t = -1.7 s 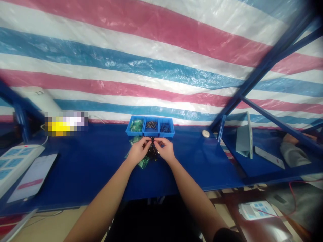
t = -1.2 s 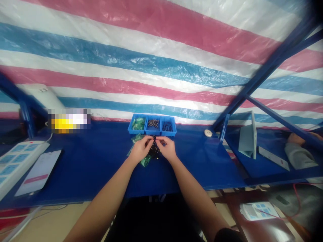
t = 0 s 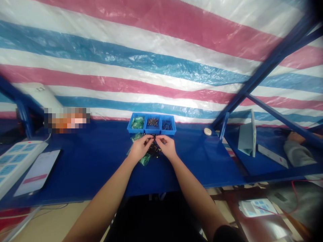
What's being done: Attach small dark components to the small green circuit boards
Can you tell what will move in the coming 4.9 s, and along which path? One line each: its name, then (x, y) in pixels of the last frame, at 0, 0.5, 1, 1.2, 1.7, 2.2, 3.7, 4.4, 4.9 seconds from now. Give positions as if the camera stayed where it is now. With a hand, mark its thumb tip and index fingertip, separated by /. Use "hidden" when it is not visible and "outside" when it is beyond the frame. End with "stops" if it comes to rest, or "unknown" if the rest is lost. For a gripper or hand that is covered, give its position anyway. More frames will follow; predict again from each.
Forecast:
small dark component: hidden hidden hidden (157, 144) (156, 136) (154, 139) stops
right hand: (158, 139)/(156, 138) (167, 130)/(167, 126) (160, 144)/(157, 143) (158, 145)/(157, 144) (159, 138)/(156, 137) (156, 140)/(157, 140) (157, 140)/(156, 137) stops

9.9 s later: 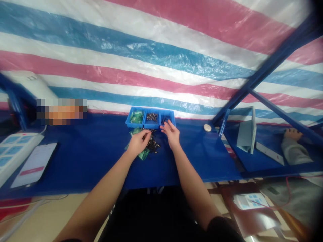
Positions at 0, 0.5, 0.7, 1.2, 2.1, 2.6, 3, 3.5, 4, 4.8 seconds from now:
small dark component: hidden hidden (154, 143) (157, 138) (154, 135) stops
right hand: (166, 126)/(167, 121) (156, 145)/(155, 142) (155, 144)/(154, 143) (158, 139)/(156, 139) (156, 136)/(159, 137) (155, 136)/(157, 137) (154, 138)/(153, 134) stops

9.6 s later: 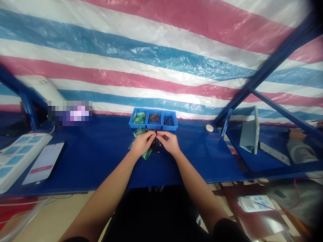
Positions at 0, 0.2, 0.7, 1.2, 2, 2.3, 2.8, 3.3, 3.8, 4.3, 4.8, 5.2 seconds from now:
small dark component: (156, 133) (157, 133) (156, 134) (156, 134) (162, 127) hidden hidden hidden hidden hidden hidden hidden
right hand: (158, 137)/(157, 133) (159, 136)/(157, 134) (158, 137)/(157, 133) (158, 137)/(157, 134) (162, 129)/(161, 127) (161, 134)/(158, 131) (161, 134)/(160, 134) (157, 133)/(160, 135) (156, 135)/(155, 133) (157, 136)/(156, 134) stops

